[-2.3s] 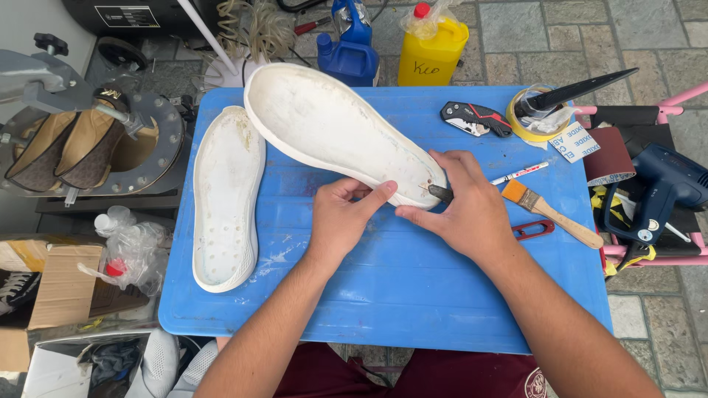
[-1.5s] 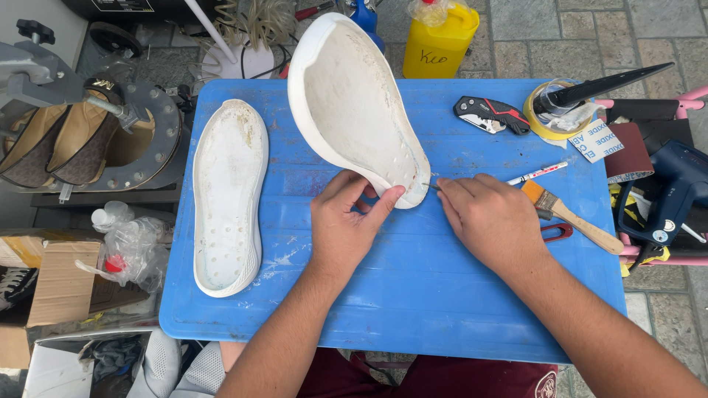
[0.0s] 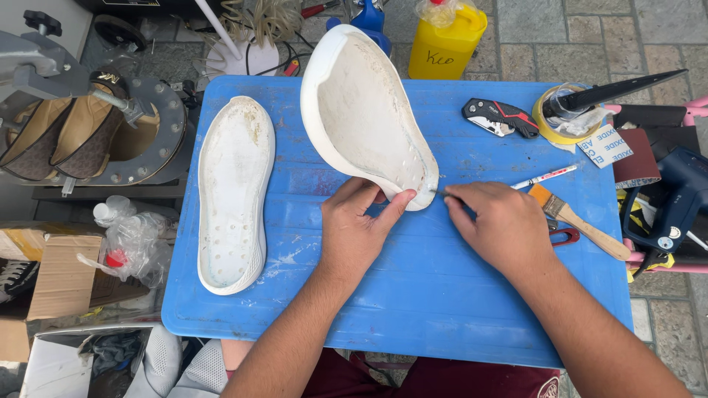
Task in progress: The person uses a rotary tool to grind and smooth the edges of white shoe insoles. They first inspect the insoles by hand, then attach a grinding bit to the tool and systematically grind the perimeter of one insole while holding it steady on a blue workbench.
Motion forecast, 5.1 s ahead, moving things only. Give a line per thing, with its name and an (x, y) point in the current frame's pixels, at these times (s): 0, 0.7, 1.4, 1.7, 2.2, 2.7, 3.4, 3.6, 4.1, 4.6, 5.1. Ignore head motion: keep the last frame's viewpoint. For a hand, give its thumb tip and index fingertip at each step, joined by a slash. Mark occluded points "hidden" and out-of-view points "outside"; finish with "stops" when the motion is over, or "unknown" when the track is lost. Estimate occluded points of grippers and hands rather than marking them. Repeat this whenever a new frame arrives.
white shoe insole: (371, 118) (372, 121) (371, 115) (373, 116) (371, 115) (378, 120) (374, 123) (372, 121) (364, 117) (342, 128) (384, 138)
slim gray craft knife: (451, 197) (452, 198) (454, 192) (449, 184) (446, 190) (455, 200) (457, 192) (454, 199) (464, 203) (478, 194) (510, 207)
left hand: (411, 198)/(401, 182) (409, 198)/(395, 184) (411, 193)/(396, 182) (411, 193)/(396, 184) (410, 192)/(395, 181) (412, 196)/(395, 185) (412, 197)/(392, 190) (412, 195)/(393, 186) (403, 191)/(392, 177) (359, 173)/(377, 166) (389, 194)/(407, 190)
right hand: (449, 202)/(448, 192) (441, 203)/(444, 194) (443, 197)/(448, 187) (446, 192)/(453, 182) (442, 194)/(449, 184) (440, 199)/(446, 190) (447, 192)/(454, 180) (441, 199)/(450, 190) (448, 202)/(453, 189) (457, 193)/(461, 175) (475, 223)/(438, 174)

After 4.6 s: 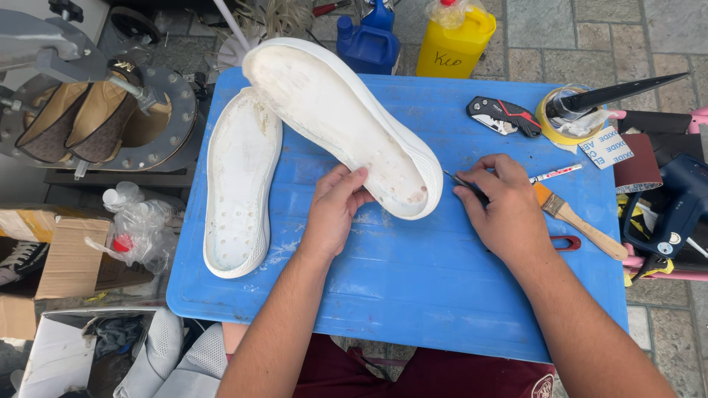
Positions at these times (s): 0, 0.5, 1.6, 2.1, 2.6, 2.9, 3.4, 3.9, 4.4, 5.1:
white shoe insole: (345, 125) (385, 135) (412, 130) (415, 131) (407, 129) (399, 134) (398, 142) (414, 126) (413, 123) (405, 135)
slim gray craft knife: (473, 189) (501, 198) stops
left hand: (360, 169)/(378, 163) (389, 191)/(407, 187) (424, 214)/(429, 210) (428, 227)/(424, 224) (432, 217)/(427, 220) (419, 200)/(417, 217) (429, 210)/(420, 214) (416, 236)/(425, 214) (424, 243)/(411, 225) (428, 241)/(412, 239)
right hand: (456, 191)/(461, 174) (473, 220)/(437, 172) (445, 238)/(434, 175) (447, 244)/(435, 181) (443, 235)/(429, 176) (433, 241)/(426, 180) (441, 236)/(424, 184) (487, 195)/(445, 156) (472, 203)/(446, 156) (467, 208)/(439, 164)

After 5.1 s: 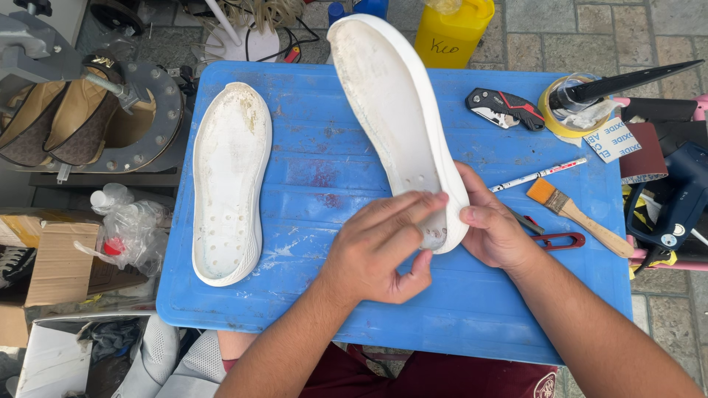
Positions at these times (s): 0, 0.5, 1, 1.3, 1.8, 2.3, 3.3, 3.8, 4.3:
white shoe insole: (400, 133) (386, 138) (384, 141) (381, 141) (375, 152) (367, 171) (389, 236) (434, 195) (428, 183)
pair of gray shoes: (174, 360) (174, 360) (174, 360) (174, 360) (174, 360) (174, 360) (174, 360) (174, 360) (190, 341)
left hand: (426, 246)/(410, 245) (442, 234)/(420, 198) (429, 210)/(422, 190) (430, 217)/(423, 198) (431, 223)/(421, 205) (421, 209)/(422, 208) (265, 159)/(337, 135) (165, 297)/(201, 315) (179, 377)/(159, 367)
right hand: (466, 210)/(437, 163) (461, 219)/(428, 172) (448, 233)/(424, 183) (446, 239)/(425, 185) (450, 244)/(421, 197) (447, 243)/(414, 205) (431, 236)/(408, 226) (462, 192)/(469, 155) (377, 227)/(380, 210)

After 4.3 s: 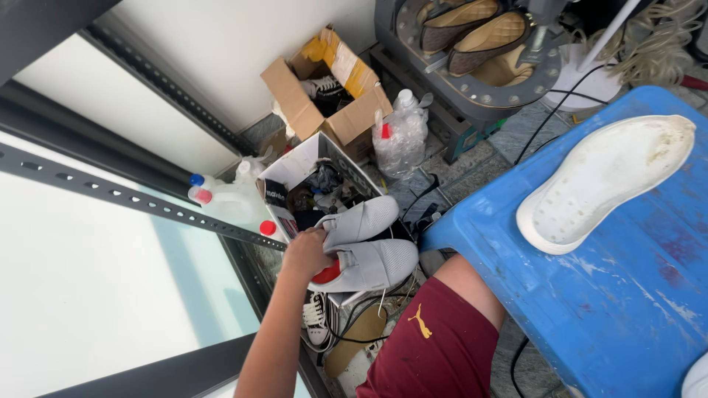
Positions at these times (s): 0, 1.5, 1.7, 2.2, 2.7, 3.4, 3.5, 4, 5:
pair of gray shoes: (360, 245) (297, 137) (299, 137) (303, 133) (296, 148) stops
teal rotary tool: hidden (324, 244) (324, 244) (324, 244) (329, 237) outside outside outside outside
left hand: (328, 259)/(322, 239) (293, 150)/(280, 144) (295, 152)/(280, 146) (300, 157)/(282, 151) (344, 248)/(314, 237) outside/(599, 352) outside outside outside
right hand: (643, 336)/(668, 328) (498, 294)/(497, 284) (499, 292)/(498, 282) (504, 295)/(503, 284) (501, 296)/(502, 287) outside/(600, 356) outside outside outside

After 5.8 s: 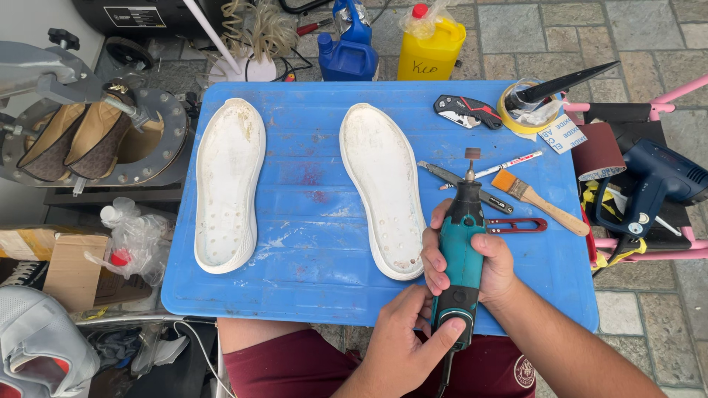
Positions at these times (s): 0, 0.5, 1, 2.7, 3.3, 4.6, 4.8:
teal rotary tool: (460, 260) (458, 257) (455, 261) (444, 271) (445, 271) (434, 283) (414, 293)
left hand: (462, 323)/(448, 303) (459, 346)/(445, 302) (443, 305)/(417, 242) (410, 179)/(444, 180) (412, 182)/(441, 181) (415, 197)/(441, 204) (409, 198)/(433, 210)

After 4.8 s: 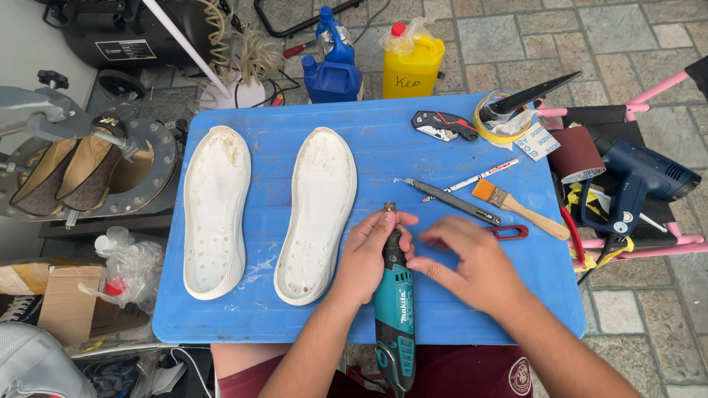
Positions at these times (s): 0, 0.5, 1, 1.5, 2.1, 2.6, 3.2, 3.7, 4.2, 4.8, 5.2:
slim gray craft knife: (454, 201) (433, 194) (419, 220) (412, 216) (412, 218) (411, 219) (408, 219) stops
teal rotary tool: (395, 307) (389, 310) (387, 314) (387, 316) (387, 315) stops
left hand: (389, 212)/(413, 222) (389, 224)/(412, 237) (393, 226)/(395, 229) (396, 228)/(396, 229) (396, 227)/(397, 230) (397, 227)/(395, 227) (397, 228)/(395, 228) (396, 228)/(394, 228) (397, 227)/(395, 229) (394, 227)/(408, 227) (386, 225)/(406, 228)
right hand: (416, 260)/(424, 246) (422, 205)/(422, 186) (412, 230)/(400, 209) (409, 223)/(396, 208) stops

